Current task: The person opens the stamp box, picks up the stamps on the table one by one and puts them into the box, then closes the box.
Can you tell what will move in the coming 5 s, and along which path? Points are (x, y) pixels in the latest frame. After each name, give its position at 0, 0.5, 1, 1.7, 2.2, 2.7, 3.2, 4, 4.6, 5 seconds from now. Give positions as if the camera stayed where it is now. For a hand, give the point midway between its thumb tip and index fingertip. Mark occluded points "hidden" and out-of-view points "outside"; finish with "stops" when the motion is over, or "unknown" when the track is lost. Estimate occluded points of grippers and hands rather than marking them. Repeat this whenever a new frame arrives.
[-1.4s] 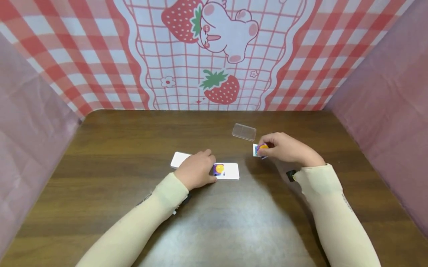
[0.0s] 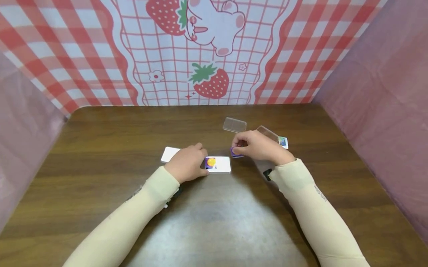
purple and orange stamp: (237, 153) (227, 162) stops
right hand: (237, 152) (228, 160) (229, 159) (228, 160) (228, 160) (229, 160) (228, 160) (232, 156) (229, 166) (229, 166)

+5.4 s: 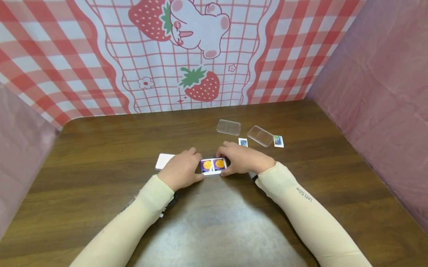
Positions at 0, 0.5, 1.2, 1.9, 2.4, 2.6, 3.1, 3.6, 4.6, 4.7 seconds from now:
white stamp box base: (213, 166) (217, 159) (218, 149) stops
white stamp box base: (167, 161) (167, 161) (167, 161) (167, 161) (167, 161) (168, 162) (171, 163) (171, 163) (193, 168) (200, 170)
purple and orange stamp: (219, 165) (223, 157) (223, 147) stops
left hand: (207, 169) (206, 169) (206, 169) (207, 169) (207, 168) (203, 164) (174, 163) (172, 163) (196, 169) (202, 171)
right hand: (224, 167) (226, 159) (227, 148) (248, 146) stops

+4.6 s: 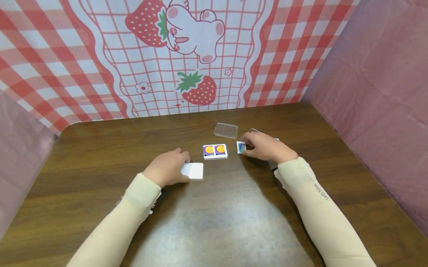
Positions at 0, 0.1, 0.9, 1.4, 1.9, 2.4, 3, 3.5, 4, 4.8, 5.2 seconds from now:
white stamp box base: (191, 171) (198, 172) (215, 173) stops
blue and green stamp: (241, 148) (241, 148) (241, 148) (241, 148) (241, 148) (242, 152) (245, 155) (246, 156) (249, 160) (240, 159) (228, 164)
left hand: (193, 172) (200, 173) (215, 174) (209, 175) stops
right hand: (246, 149) (246, 149) (240, 157) (232, 168) (241, 147) (244, 152) (247, 154) (247, 154) (250, 157) (243, 154) (232, 159)

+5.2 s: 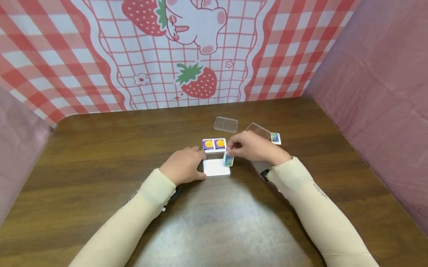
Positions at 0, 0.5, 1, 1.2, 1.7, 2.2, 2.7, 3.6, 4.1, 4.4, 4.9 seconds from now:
blue and green stamp: (229, 159) (225, 163) (225, 164) stops
right hand: (232, 154) (228, 157) (228, 159) (227, 160) (228, 165) (226, 168) (226, 167) (227, 165) (240, 153) (249, 149) (278, 136)

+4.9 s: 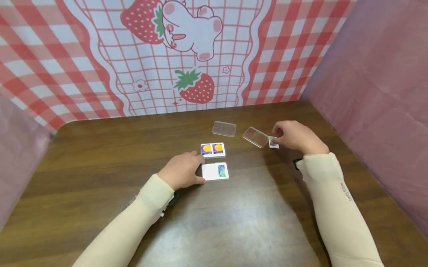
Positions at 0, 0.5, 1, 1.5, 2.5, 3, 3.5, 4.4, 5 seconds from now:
right hand: (275, 140) (274, 145) (275, 145) (277, 144) (276, 148) (275, 147) (276, 148) (277, 143) (281, 130)

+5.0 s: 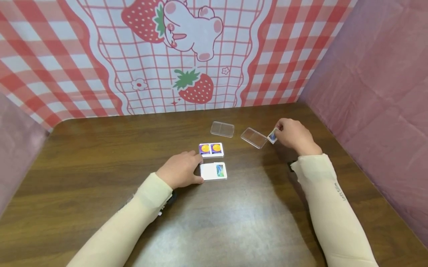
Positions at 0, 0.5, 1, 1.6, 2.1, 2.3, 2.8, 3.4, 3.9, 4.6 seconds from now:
blue and green stamp: (274, 136) (245, 139) (224, 154) (207, 168) stops
right hand: (279, 131) (251, 135) (227, 151) (211, 164) (211, 166) (212, 166) (212, 167) (211, 171) (212, 170) (257, 138)

